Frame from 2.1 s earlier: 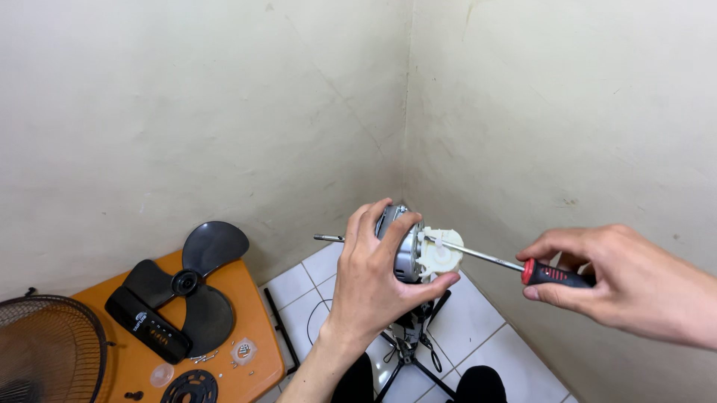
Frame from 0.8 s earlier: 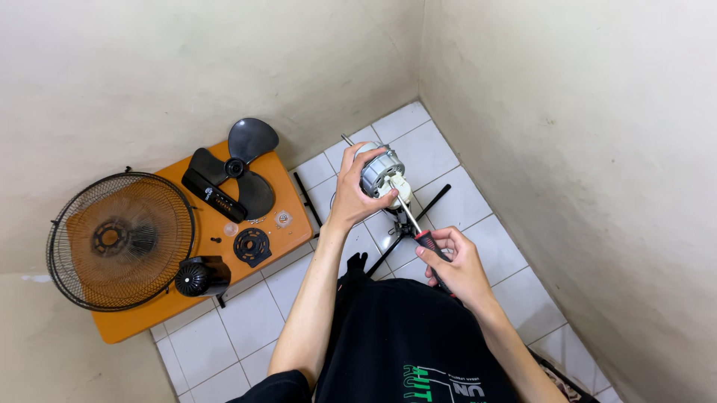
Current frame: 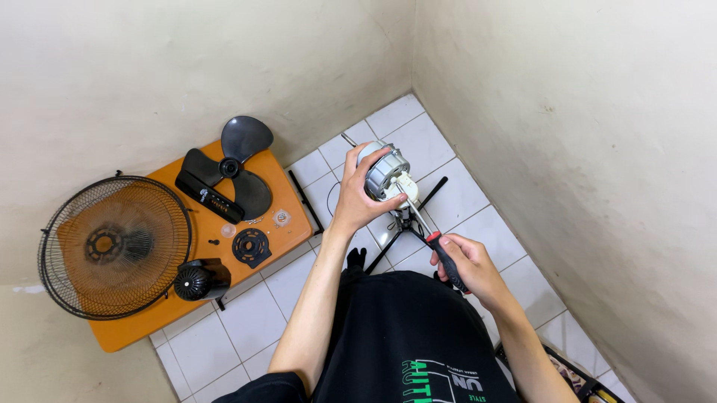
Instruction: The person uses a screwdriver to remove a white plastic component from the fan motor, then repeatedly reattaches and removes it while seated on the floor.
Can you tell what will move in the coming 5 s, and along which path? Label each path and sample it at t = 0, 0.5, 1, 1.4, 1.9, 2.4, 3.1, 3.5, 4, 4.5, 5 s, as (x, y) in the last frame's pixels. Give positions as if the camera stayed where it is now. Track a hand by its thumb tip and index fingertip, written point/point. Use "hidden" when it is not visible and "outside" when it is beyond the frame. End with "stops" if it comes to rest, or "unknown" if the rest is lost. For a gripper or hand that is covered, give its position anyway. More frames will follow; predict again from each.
red and black screwdriver: (432, 238) (442, 237) (442, 192) (421, 192) (428, 195) (430, 207) (432, 197) (447, 205) (358, 252) (337, 246) (348, 246)
silver fan motor: (384, 169) (389, 161) (393, 164) (390, 166) (394, 165) (397, 178) (405, 179) (397, 186) stops
small metal screw: hidden hidden hidden hidden hidden hidden hidden hidden (341, 258) (282, 256) (285, 250)
left hand: (405, 201)/(388, 151) (404, 198)/(400, 162) (403, 193)/(408, 175) (399, 195)/(405, 179) (401, 194)/(407, 178) (403, 204)/(405, 195) (407, 214)/(414, 193) (410, 216)/(407, 196) (338, 265)/(344, 258) (285, 253)/(282, 253) (286, 249)/(281, 246)
right hand: (444, 238)/(432, 253) (453, 242)/(438, 248) (419, 198)/(427, 189) (407, 194)/(414, 181) (412, 195)/(417, 180) (414, 208)/(423, 193) (419, 202)/(427, 190) (426, 215)/(432, 213) (342, 264)/(349, 260) (331, 260)/(332, 255) (342, 257)/(343, 246)

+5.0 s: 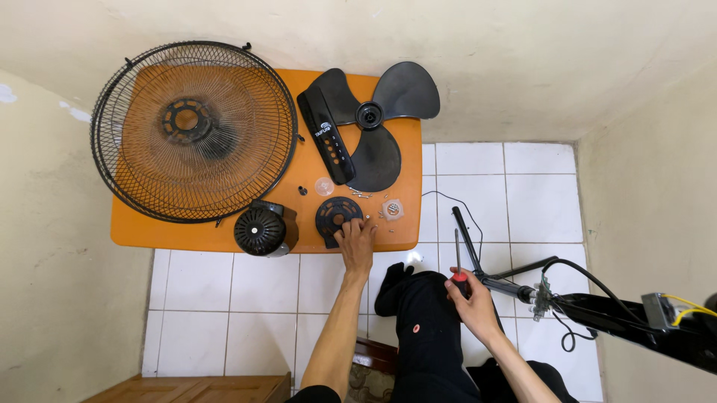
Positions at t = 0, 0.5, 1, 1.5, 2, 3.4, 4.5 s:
red and black screwdriver: (459, 274) outside (691, 358) (700, 364) outside outside outside
white plastic gearbox: outside outside outside (702, 346) outside outside outside
left hand: (375, 229)/(372, 221) (488, 283)/(479, 263) (610, 326)/(603, 304) (644, 325)/(707, 289) (702, 336)/outside (716, 312)/outside (668, 353)/outside
right hand: (447, 282)/(450, 269) (590, 378)/(613, 372) (649, 338)/(687, 319) (649, 346)/(669, 312) outside outside outside

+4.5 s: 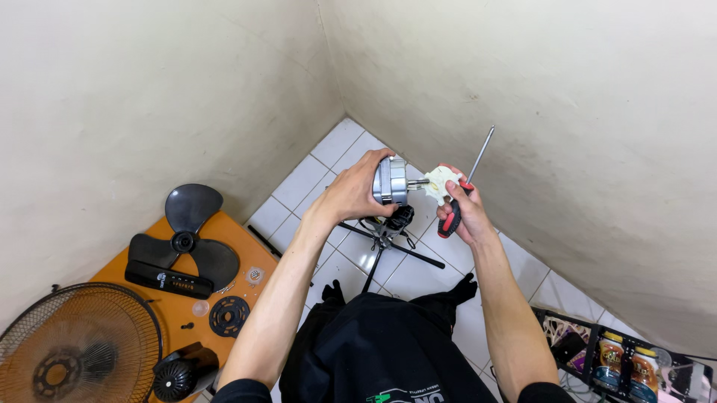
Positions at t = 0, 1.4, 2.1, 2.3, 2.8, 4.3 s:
red and black screwdriver: (466, 186) (414, 211) (423, 211) (423, 212) (441, 203) (463, 217)
white plastic gearbox: (441, 182) (397, 198) (402, 197) (404, 199) (417, 189) (447, 202)
silver fan motor: (389, 181) (369, 190) (368, 191) (369, 192) (380, 192) (404, 199)
left hand: (392, 211)/(392, 156) (369, 221)/(363, 161) (359, 216)/(343, 166) (330, 189)/(314, 168) (335, 196)/(345, 191) (336, 185)/(391, 171)
right hand: (449, 180)/(442, 168) (390, 220)/(408, 183) (398, 217)/(409, 188) (398, 217)/(410, 190) (416, 204)/(421, 178) (454, 207)/(448, 190)

